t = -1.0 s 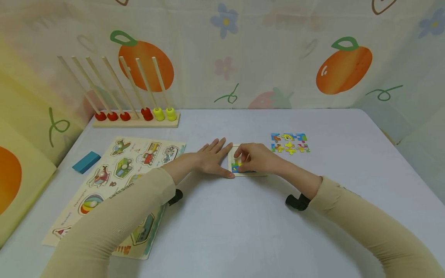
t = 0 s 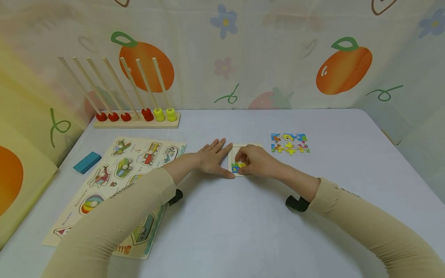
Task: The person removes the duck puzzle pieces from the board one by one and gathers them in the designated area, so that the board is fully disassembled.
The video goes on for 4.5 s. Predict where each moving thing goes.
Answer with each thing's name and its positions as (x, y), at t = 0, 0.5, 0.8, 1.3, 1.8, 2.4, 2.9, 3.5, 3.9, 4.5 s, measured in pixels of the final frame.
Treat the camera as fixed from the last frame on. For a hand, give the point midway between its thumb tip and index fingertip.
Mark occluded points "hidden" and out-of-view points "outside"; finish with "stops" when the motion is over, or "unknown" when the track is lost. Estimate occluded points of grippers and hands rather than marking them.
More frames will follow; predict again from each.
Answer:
blue and green corner puzzle piece: (236, 168) (236, 167) (236, 167) (237, 166) (240, 162) (259, 155) (270, 155) (277, 158) stops
right hand: (234, 166) (233, 165) (233, 165) (234, 161) (238, 155) (257, 149) (268, 150) (274, 153) stops

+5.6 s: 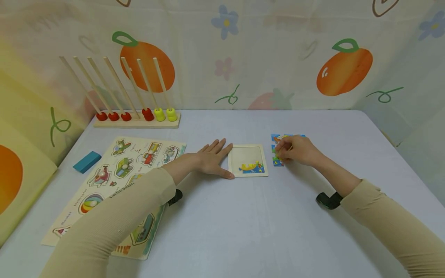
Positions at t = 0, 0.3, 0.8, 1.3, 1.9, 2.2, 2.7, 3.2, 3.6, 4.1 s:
right hand: (273, 154) (268, 153) (256, 156) (248, 160) (244, 167) stops

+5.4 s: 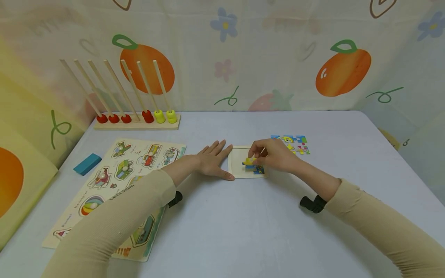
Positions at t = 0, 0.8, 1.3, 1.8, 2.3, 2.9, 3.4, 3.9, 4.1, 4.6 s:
yellow duck belly puzzle piece: (250, 163) (270, 154) (283, 153) (292, 158) (293, 161) (293, 162) (293, 164) (293, 164) (293, 164) hidden
right hand: (248, 161) (268, 152) (283, 151) (290, 156) (289, 159) (288, 160) (287, 157) (275, 157) (271, 158) (259, 162)

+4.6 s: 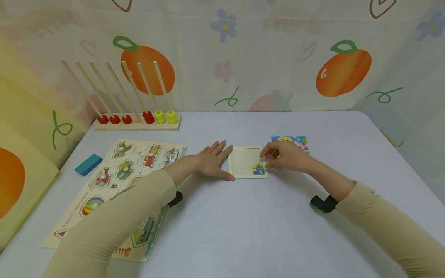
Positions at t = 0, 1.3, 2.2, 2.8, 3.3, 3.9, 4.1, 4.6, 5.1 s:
blue and yellow corner puzzle piece: (259, 169) (257, 169) (258, 169) (257, 169) (258, 168) (258, 167) (259, 165) (270, 159) (290, 155)
right hand: (259, 162) (252, 169) (251, 170) (252, 171) (252, 170) (252, 168) (253, 164) (264, 157) (283, 151)

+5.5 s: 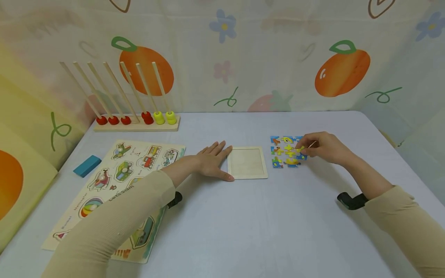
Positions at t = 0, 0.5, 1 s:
blue and yellow corner puzzle piece: (301, 154) (307, 160) (307, 161)
right hand: (294, 151) (301, 157) (299, 159)

